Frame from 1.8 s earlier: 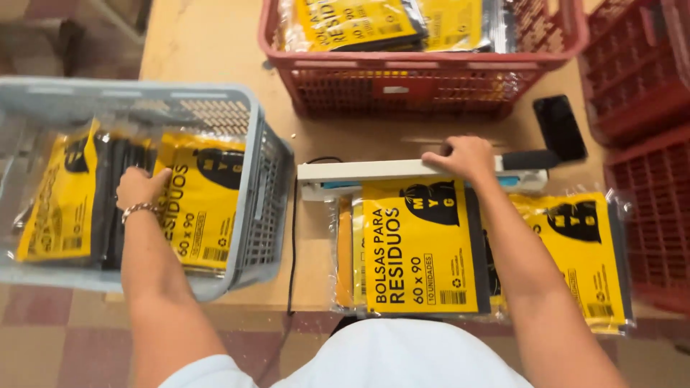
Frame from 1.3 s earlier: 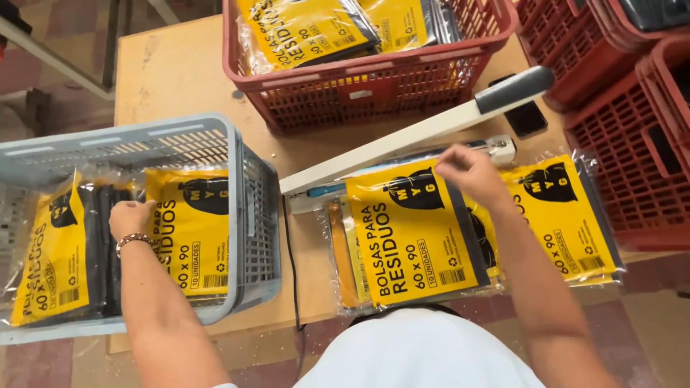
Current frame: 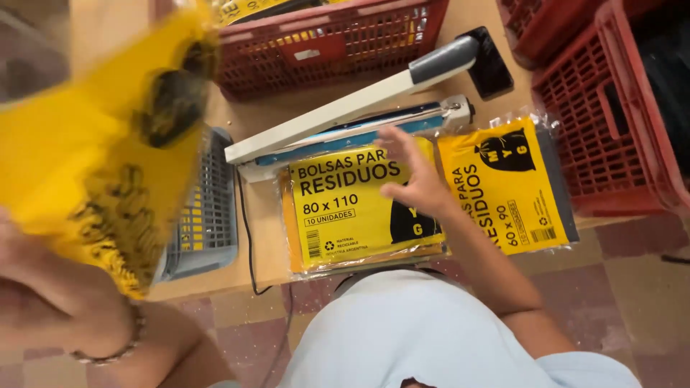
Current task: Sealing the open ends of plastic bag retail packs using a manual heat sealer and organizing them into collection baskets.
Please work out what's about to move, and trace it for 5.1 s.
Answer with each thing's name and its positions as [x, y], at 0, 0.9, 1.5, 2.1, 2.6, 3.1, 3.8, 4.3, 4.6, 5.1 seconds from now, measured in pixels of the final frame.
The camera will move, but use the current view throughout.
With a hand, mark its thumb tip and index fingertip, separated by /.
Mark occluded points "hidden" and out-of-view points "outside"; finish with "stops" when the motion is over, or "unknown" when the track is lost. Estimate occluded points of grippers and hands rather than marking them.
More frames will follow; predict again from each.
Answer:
white manual heat sealer: [350, 108] [350, 108] [340, 106] [344, 121] [346, 120] [341, 99] [347, 97] stops
yellow trash bag pack: hidden [364, 195] [362, 192] [345, 189] [345, 189] [345, 189] [342, 200] [493, 174] [487, 176] [487, 176]
yellow trash bag pack: hidden [130, 192] [130, 192] [130, 192] [130, 192] [130, 198] [94, 183] [131, 181] [188, 177] [357, 199]
right hand: [383, 182]/[388, 126] [399, 121]/[405, 129] [332, 92]/[362, 89] [340, 106]/[372, 110] [343, 99]/[375, 108] [345, 86]/[349, 91] [373, 178]/[376, 170] [514, 144]/[541, 126] [372, 210]/[375, 134] [383, 150]/[394, 152]

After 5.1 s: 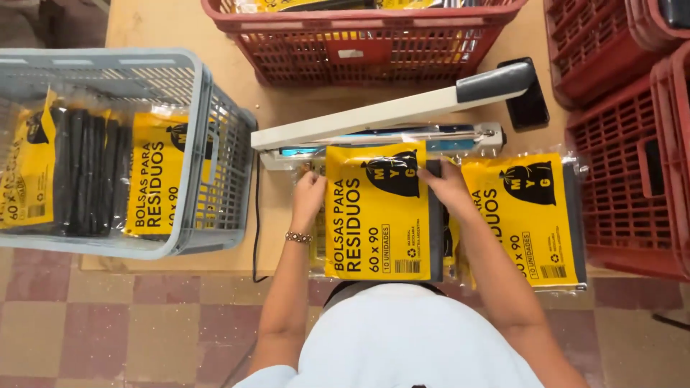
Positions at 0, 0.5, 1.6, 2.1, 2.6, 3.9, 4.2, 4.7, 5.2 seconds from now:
white manual heat sealer: [388, 112] [388, 112] [377, 132] [376, 131] [389, 107] stops
yellow trash bag pack: [383, 212] [374, 203] [365, 202] [368, 210] [387, 205] hidden hidden hidden hidden
yellow trash bag pack: [27, 167] [27, 167] [27, 167] [27, 167] [27, 167] [21, 166] [22, 158] outside [363, 206]
left hand: [324, 178]/[325, 185] [313, 167]/[317, 174] [340, 174]/[333, 184] [353, 182]/[338, 190] [352, 189]/[358, 185] [75, 156]/[32, 147] [52, 152]/[59, 154] outside [393, 243]/[392, 213]
right hand: [415, 166]/[424, 170] [412, 123]/[421, 134] [384, 122]/[403, 125] [382, 117]/[400, 115] [426, 189]/[456, 166] [487, 186]/[509, 177] [462, 188]/[475, 180] [292, 212]/[284, 165] [418, 170]/[387, 165]

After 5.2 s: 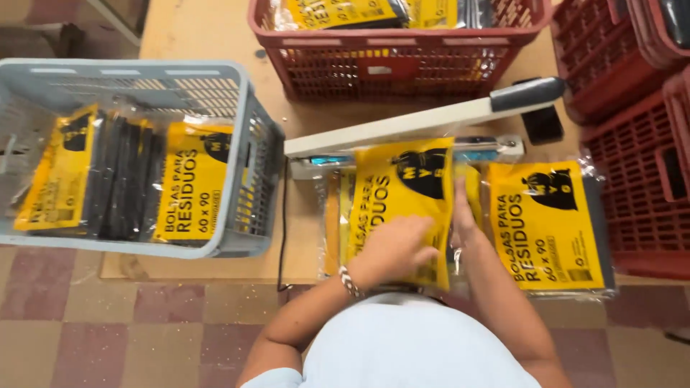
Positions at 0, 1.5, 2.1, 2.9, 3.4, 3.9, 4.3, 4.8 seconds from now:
white manual heat sealer: [423, 122] [417, 124] [397, 145] [401, 144] [411, 129] [430, 119] stops
yellow trash bag pack: [404, 210] [398, 214] [398, 219] [398, 214] [400, 215] [471, 217] [556, 228] hidden
left hand: [431, 248]/[428, 219] [340, 158]/[346, 172] [349, 167]/[350, 184] [365, 180]/[350, 197] [365, 187]/[356, 187] [422, 198]/[429, 205] [530, 188]/[526, 174] [542, 180]/[520, 170]
right hand: [457, 176]/[422, 174] [407, 107]/[427, 106] [400, 133]/[424, 142] [401, 132]/[425, 142] [407, 117]/[423, 111] [493, 248]/[509, 231] [568, 238]/[586, 221] [565, 292]/[554, 309]

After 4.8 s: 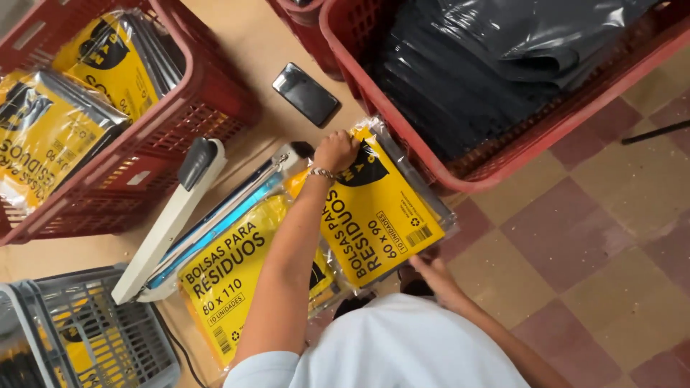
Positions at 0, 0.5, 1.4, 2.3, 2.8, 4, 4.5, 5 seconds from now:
stack of yellow trash bag packs: [377, 210] [384, 224] outside [133, 80] [120, 91] [106, 95] stops
yellow trash bag pack: [75, 350] [75, 350] [75, 350] [75, 350] [75, 350] [75, 350] [112, 332] [104, 328]
left hand: [362, 142]/[343, 144] [369, 167]/[368, 167] unknown
right hand: [403, 252]/[409, 270] [401, 260]/[397, 253] [136, 32]/outside [112, 82]/[151, 38] [116, 86]/[160, 66] unknown

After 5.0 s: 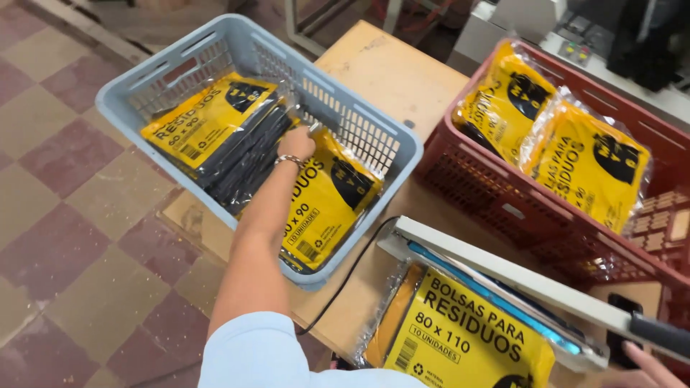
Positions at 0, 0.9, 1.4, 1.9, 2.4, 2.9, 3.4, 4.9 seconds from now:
white manual heat sealer: [539, 282] [539, 282] [539, 282] [539, 282] [517, 271] [486, 274] [486, 281] [508, 267]
yellow trash bag pack: [329, 199] [477, 374] [462, 365] [445, 337] [452, 340] [453, 346] [451, 352] [471, 362]
left hand: [308, 139]/[308, 142] [481, 362]/[472, 361] [440, 284]/[435, 288] [441, 270]/[430, 274] [436, 260]/[426, 266] [432, 263]/[428, 273] [452, 288]/[431, 288] [509, 346]/[506, 350]
right hand: outside/[616, 350] [517, 378]/[541, 353] [523, 352]/[528, 344] [527, 313]/[526, 319] [532, 253]/[547, 265] [512, 261]/[524, 285] [510, 268]/[519, 286] [521, 381]/[534, 387]

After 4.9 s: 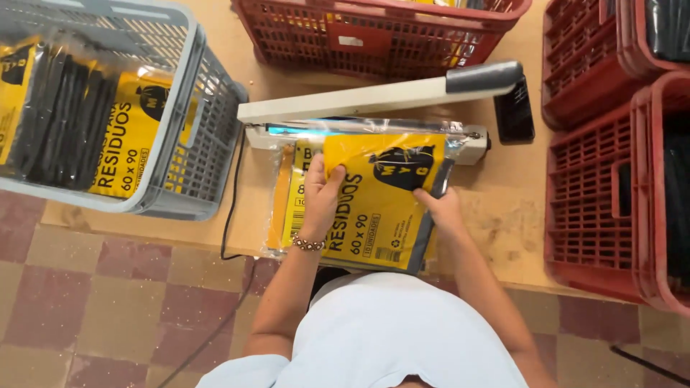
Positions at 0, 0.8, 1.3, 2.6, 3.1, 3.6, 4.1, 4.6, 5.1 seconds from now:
white manual heat sealer: [379, 97] [379, 97] [379, 97] [379, 97] [379, 97] [377, 105] [365, 122] stops
yellow trash bag pack: [379, 199] [442, 206] [483, 210] stops
yellow trash bag pack: [13, 97] [13, 97] outside [356, 194] stops
left hand: [343, 161]/[345, 166] [70, 110]/[72, 115] [21, 91]/[31, 95] [308, 162]/[291, 156] [299, 132]/[301, 133] [296, 131]/[299, 134] [297, 133]/[300, 136] [323, 150]/[313, 158] [333, 157]/[318, 163]

